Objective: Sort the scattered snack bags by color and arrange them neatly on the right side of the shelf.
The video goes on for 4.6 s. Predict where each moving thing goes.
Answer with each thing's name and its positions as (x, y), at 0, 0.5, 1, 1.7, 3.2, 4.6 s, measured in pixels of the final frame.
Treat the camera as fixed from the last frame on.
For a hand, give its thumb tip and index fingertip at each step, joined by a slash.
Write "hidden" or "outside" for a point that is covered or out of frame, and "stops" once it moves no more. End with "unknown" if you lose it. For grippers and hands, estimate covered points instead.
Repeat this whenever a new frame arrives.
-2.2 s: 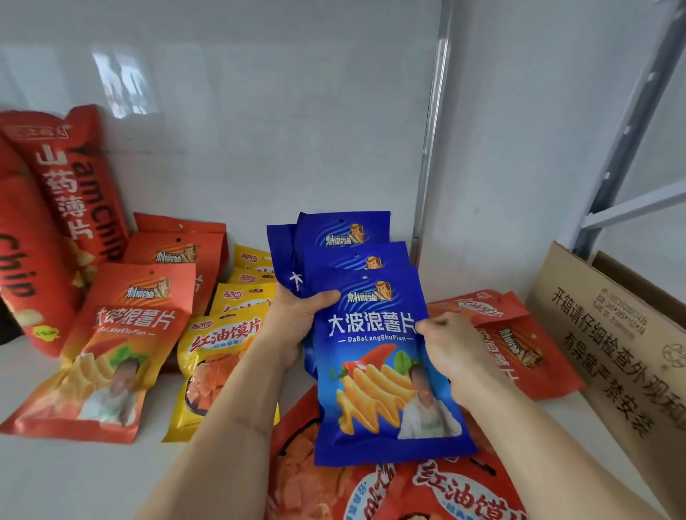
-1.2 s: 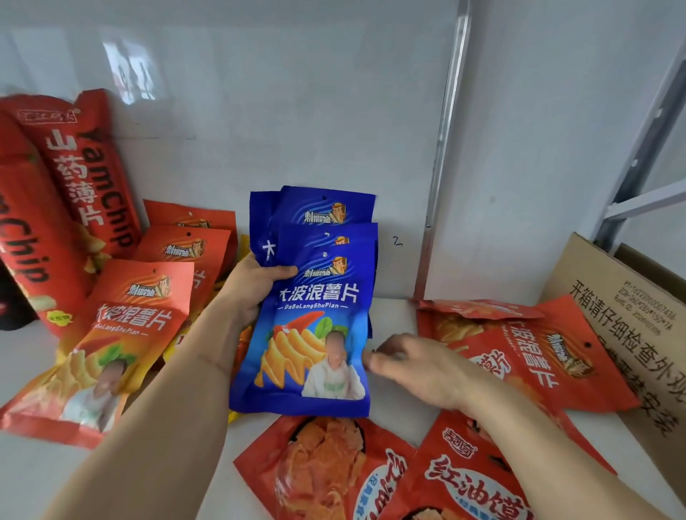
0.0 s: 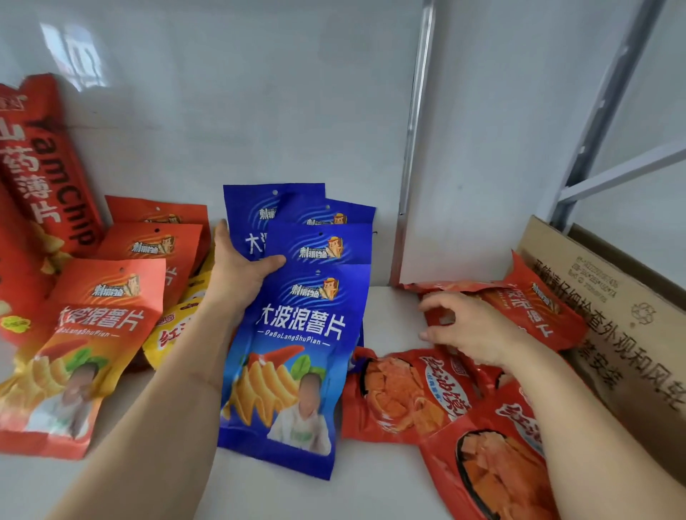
stack of blue potato chip bags: (298, 327) (279, 340) stops
red bread crisp packet: (405, 395) (405, 395) (414, 402) (412, 406) (412, 328) (416, 279)
red bread crisp packet: (498, 461) (521, 478) (517, 484) (536, 479) (521, 401) (420, 350)
red bread crisp packet: (488, 365) (491, 351) (522, 366) (522, 366) hidden (514, 382)
left hand: (284, 252)/(241, 221) (336, 228)/(319, 188) (446, 366)/(421, 332) (452, 398)/(408, 350) (410, 303)/(379, 293) (392, 287)/(397, 286)
right hand: (417, 330)/(415, 303) (472, 322)/(472, 311) (560, 457)/(592, 435) (577, 471)/(580, 432) (570, 338)/(568, 331) (515, 358)/(550, 352)

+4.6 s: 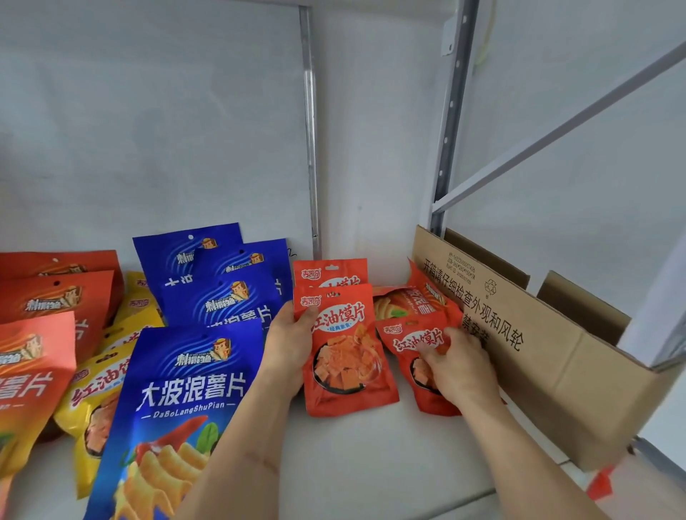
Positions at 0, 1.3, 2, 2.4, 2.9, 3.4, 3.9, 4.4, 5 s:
red bread crisp packet: (332, 289) (316, 272) (308, 272) (306, 271) (307, 267) (309, 268) (308, 266) (336, 261) (330, 253)
red bread crisp packet: (345, 350) (322, 289) (312, 289) (311, 288) (315, 285) (319, 286) (317, 284) (343, 275) (335, 270)
red bread crisp packet: (421, 359) (351, 359) (342, 358) (340, 358) (331, 303) (328, 302) (330, 296) (351, 287) (345, 283)
red bread crisp packet: (394, 292) (387, 289) (389, 283) (417, 302) (355, 377) (358, 372) (359, 367) (376, 341) (360, 333)
orange potato chip bag: (420, 300) (420, 300) (420, 300) (420, 300) (420, 300) (411, 301) (401, 268) (436, 234) (415, 280)
left hand: (314, 300)/(319, 298) (301, 296)/(306, 295) (293, 297)/(299, 295) (293, 295)/(297, 294) (300, 289)/(300, 292) (310, 302)/(301, 294) (311, 298)/(302, 291) (337, 287)/(331, 284) (333, 277)/(321, 273)
right hand: (419, 340)/(444, 330) (385, 292)/(381, 320) (404, 286)/(399, 289) (445, 272)/(441, 278) (369, 332)/(374, 344) (412, 301)/(413, 318) (409, 258)/(414, 262) (468, 217)/(467, 226) (445, 253)/(439, 261)

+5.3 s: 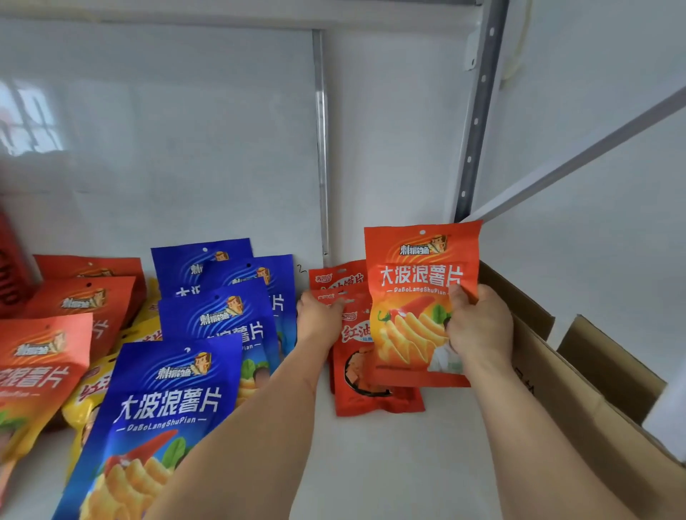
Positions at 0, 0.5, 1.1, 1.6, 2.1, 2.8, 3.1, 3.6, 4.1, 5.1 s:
stack of blue potato chip bags: (188, 375) (188, 375) (188, 375) (188, 375) (188, 375) (188, 375) (188, 375) (188, 375) (188, 375) (198, 387)
red bread crisp packet: (339, 279) (338, 279) (338, 279) (338, 279) (338, 279) (338, 279) (341, 278) (370, 276) (368, 279) (362, 277)
red bread crisp packet: (348, 295) (346, 295) (344, 294) (344, 294) (344, 294) (344, 294) (348, 292) (373, 289) (371, 291) (365, 291)
red bread crisp packet: (355, 309) (357, 307) (360, 304) (360, 304) (360, 304) (360, 304) (360, 302) (384, 300) (383, 300) (371, 301)
red bread crisp packet: (367, 370) (368, 367) (371, 363) (371, 363) (371, 363) (371, 363) (377, 364) (395, 362) (394, 360) (388, 360)
orange potato chip bag: (421, 306) (324, 329) (38, 408) (37, 418) (24, 428) outside stops
left hand: (343, 292)/(322, 293) (221, 300)/(238, 303) outside outside outside (334, 300)/(326, 310) (343, 284)/(314, 302) (368, 292)/(359, 294) (363, 293)/(353, 299) (188, 402)/(146, 353)
right hand: (456, 278)/(450, 289) (359, 300)/(357, 312) (79, 382)/(81, 396) (10, 411)/(81, 389) outside/(49, 374) (375, 305)/(392, 301) (375, 306)/(390, 307) (392, 309)/(399, 301) (394, 307)/(402, 303) (252, 346)/(266, 349)

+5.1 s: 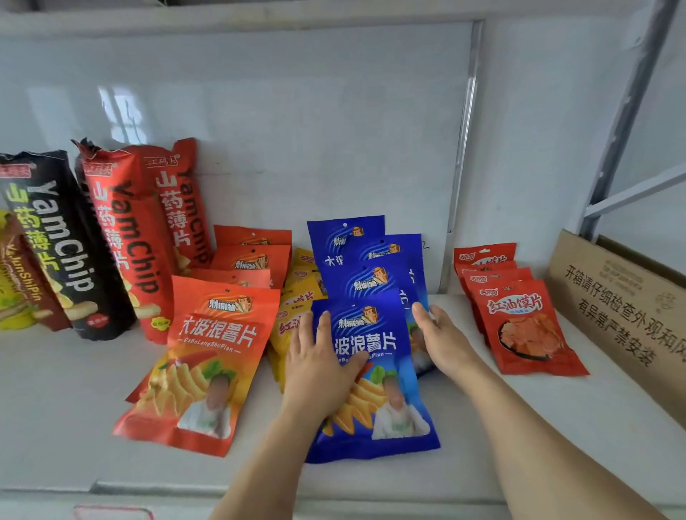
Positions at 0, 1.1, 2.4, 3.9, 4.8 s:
stack of blue potato chip bags: (368, 335) (404, 335) (428, 322) (436, 314) (436, 314)
stack of yellow bread crisp packets: (295, 311) (295, 311) (295, 311) (326, 322) (335, 321)
left hand: (365, 344)/(322, 305) (347, 239)/(368, 264) (400, 276)/(373, 271) (326, 314)/(290, 307) (335, 288)/(316, 293)
right hand: (413, 304)/(413, 311) (413, 297)/(423, 287) (441, 280)/(461, 265) (344, 282)/(355, 280) (357, 272)/(370, 273)

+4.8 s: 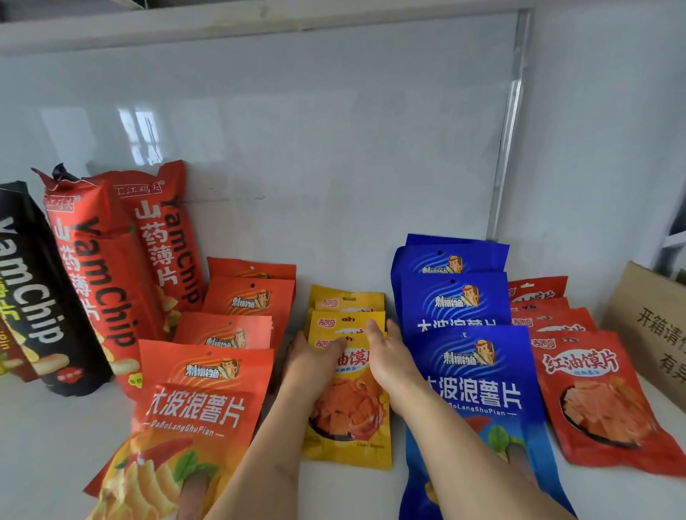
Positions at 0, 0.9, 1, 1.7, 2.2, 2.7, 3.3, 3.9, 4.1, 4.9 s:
orange potato chip bag: (188, 440) (188, 440) (188, 440) (184, 456) (227, 413) (235, 409) (242, 395) (240, 404) (231, 402) (209, 429)
stack of orange potato chip bags: (244, 303) (244, 303) (244, 303) (244, 303) (248, 288) (265, 289) (272, 279) (271, 284) (269, 282) (265, 284)
stack of yellow bread crisp packets: (348, 375) (355, 374) (354, 374) (363, 364) stops
left hand: (348, 334)/(326, 337) (328, 339)/(308, 329) (325, 329)/(316, 317) (172, 415)/(145, 399) (214, 356)/(194, 354) (215, 339)/(213, 349) (229, 323)/(229, 335) (236, 380)/(202, 345) (234, 385)/(206, 346) (177, 360)/(163, 343)
right hand: (375, 316)/(390, 313) (365, 319)/(390, 290) (362, 317)/(379, 289) (221, 377)/(248, 369) (258, 346)/(299, 337) (276, 328)/(291, 339) (295, 320)/(303, 330) (287, 324)/(308, 327) (257, 333)/(316, 325) (250, 337)/(310, 322)

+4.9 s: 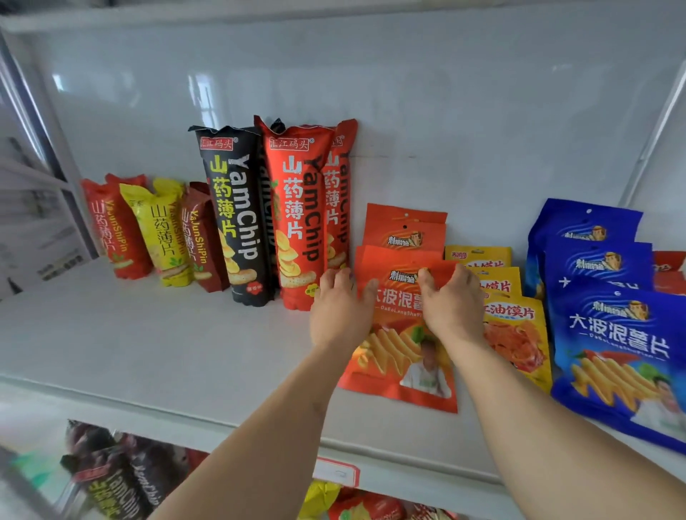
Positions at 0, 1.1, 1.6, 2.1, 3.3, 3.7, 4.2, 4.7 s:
orange potato chip bag: (402, 327) (387, 325) stops
stack of orange potato chip bags: (404, 234) (408, 252) stops
tall red YamChip bag: (338, 198) (339, 203) (340, 203) (300, 171) hidden hidden hidden hidden
small maroon yam chip bag: (202, 240) (202, 240) (202, 240) (202, 240) (202, 240) (198, 241) (216, 238) (197, 234)
left hand: (372, 276)/(345, 267) (319, 259)/(276, 241) (324, 260)/(280, 243) (209, 217)/(192, 210) (231, 171)/(198, 152) (201, 204)/(199, 180) (207, 213)/(211, 187) (154, 198)/(156, 173)
right hand: (423, 266)/(461, 263) (331, 173)/(342, 175) (339, 167)/(342, 178) (269, 186)/(283, 181) (230, 285)/(276, 273) (190, 279)/(217, 270) (196, 273)/(229, 264) (157, 275)/(190, 268)

